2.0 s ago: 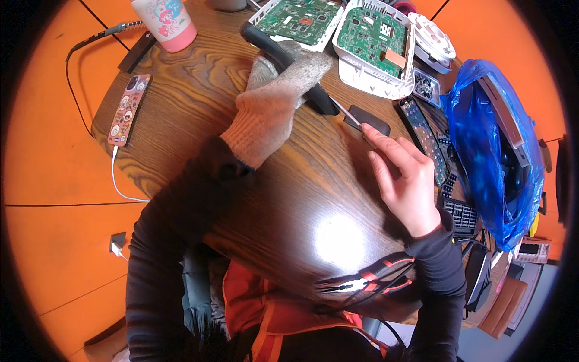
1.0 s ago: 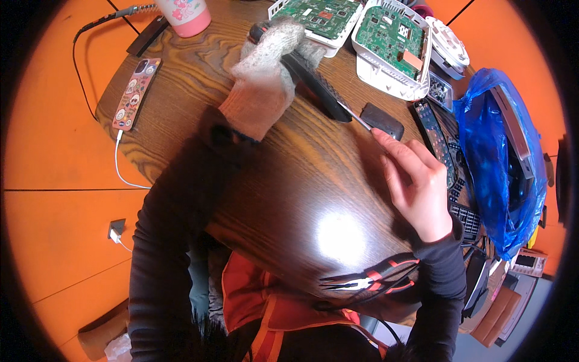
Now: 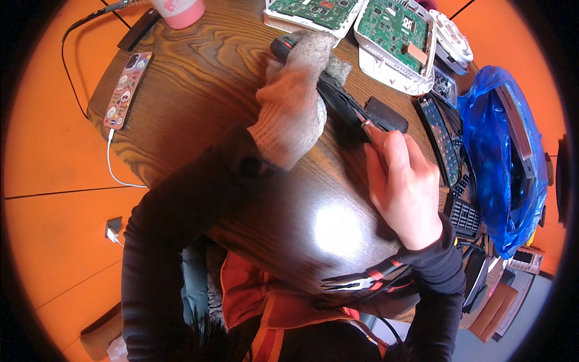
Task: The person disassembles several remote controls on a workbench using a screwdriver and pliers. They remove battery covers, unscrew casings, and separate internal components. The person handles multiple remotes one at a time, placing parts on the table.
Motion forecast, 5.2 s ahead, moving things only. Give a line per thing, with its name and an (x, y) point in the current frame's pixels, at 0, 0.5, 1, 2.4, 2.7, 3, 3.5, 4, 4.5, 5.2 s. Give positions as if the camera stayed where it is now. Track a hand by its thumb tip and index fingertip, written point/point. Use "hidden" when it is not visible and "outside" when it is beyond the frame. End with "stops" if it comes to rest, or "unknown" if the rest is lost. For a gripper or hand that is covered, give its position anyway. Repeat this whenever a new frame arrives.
black remote control: (327, 89) (329, 90) (323, 69) (300, 58) (305, 65) (310, 62) (312, 62) (312, 58) (285, 65) (289, 55)
red-handled flathead screwdriver: (371, 132) (368, 126) (381, 121) (369, 120) (375, 125) (381, 125) (370, 119) (436, 144) (397, 137) (397, 106)
left hand: (319, 83)/(320, 43) (322, 91)/(327, 54) (358, 73)/(350, 50) (341, 63)/(338, 44) (350, 67)/(348, 44) (356, 62)/(359, 48) (342, 47)/(348, 46) (254, 7)/(294, 9) outside (238, 16)/(268, 19)
right hand: (376, 152)/(373, 133) (376, 149)/(373, 132) (387, 140)/(394, 129) (376, 148)/(376, 130) (381, 152)/(384, 142) (386, 152)/(393, 142) (381, 150)/(375, 129) (430, 175)/(439, 151) (394, 137)/(393, 125) (411, 117)/(398, 93)

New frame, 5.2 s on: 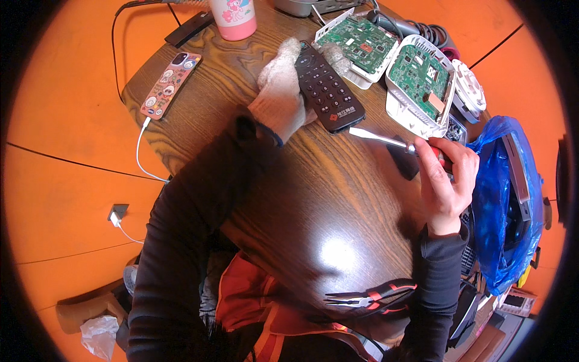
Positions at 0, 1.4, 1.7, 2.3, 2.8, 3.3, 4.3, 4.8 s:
black remote control: (326, 88) (350, 83) (356, 83) (353, 71) (370, 77) (370, 86) (373, 86) (364, 85)
red-handled flathead screwdriver: (413, 148) (413, 135) (413, 137) (417, 133) (433, 133) (428, 126) (413, 127) (422, 120)
left hand: (288, 42)/(313, 51) (335, 39)/(362, 43) (349, 46)/(378, 54) (331, 59)/(360, 63) (340, 65)/(378, 85) (349, 69)/(372, 77) (377, 111)/(383, 89) (317, 123)/(329, 103)
right hand: (424, 159)/(416, 138) (408, 147)/(413, 122) (409, 148)/(413, 125) (417, 145)/(421, 121) (427, 143)/(437, 124) (435, 145)/(428, 118) (422, 151)/(413, 117) (432, 142)/(426, 116)

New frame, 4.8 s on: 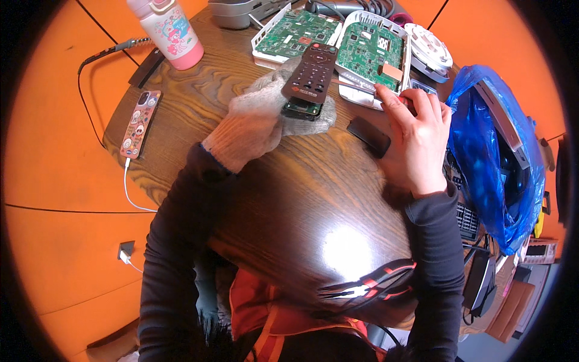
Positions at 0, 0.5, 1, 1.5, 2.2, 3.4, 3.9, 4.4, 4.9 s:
black remote control: (311, 77) (319, 81) (323, 81) (322, 78) (288, 106) (295, 109) (292, 104) (293, 123) (326, 89)
red-handled flathead screwdriver: (378, 94) (369, 103) (367, 117) (355, 110) (339, 133) (351, 146) (344, 133) (338, 147) (364, 156)
left hand: (275, 126)/(281, 105) (313, 96)/(320, 79) (319, 116)/(334, 87) (297, 122)/(317, 101) (251, 48)/(279, 48) (265, 59)/(287, 40) (240, 52)/(276, 48) (254, 66)/(282, 59) (279, 45)/(287, 40)
right hand: (395, 113)/(380, 88) (383, 123)/(374, 97) (368, 125)/(362, 99) (355, 117)/(356, 105) (339, 143)/(338, 123) (355, 132)/(351, 141) (347, 136)/(355, 131) (340, 151)/(344, 139) (363, 128)/(343, 155)

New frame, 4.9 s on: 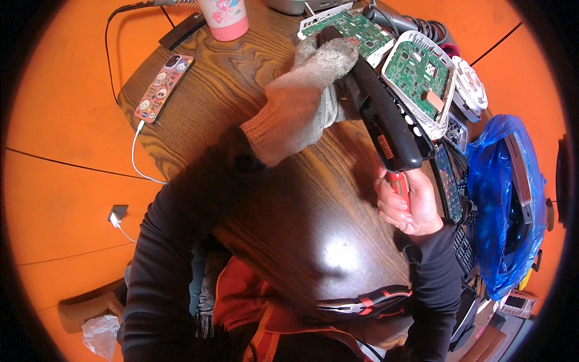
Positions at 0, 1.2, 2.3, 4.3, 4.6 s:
black remote control: (378, 102) hidden hidden (321, 126) (340, 144)
red-handled flathead screwdriver: (395, 177) (355, 133) hidden (392, 239) (392, 239)
left hand: (345, 44)/(349, 41) (440, 217)/(441, 216) (430, 192)/(430, 182) (316, 102)/(338, 101) (346, 136)/(349, 100)
right hand: (400, 149)/(376, 171) (345, 125)/(337, 136) (333, 132)/(329, 137) (397, 323)/(423, 323) unknown

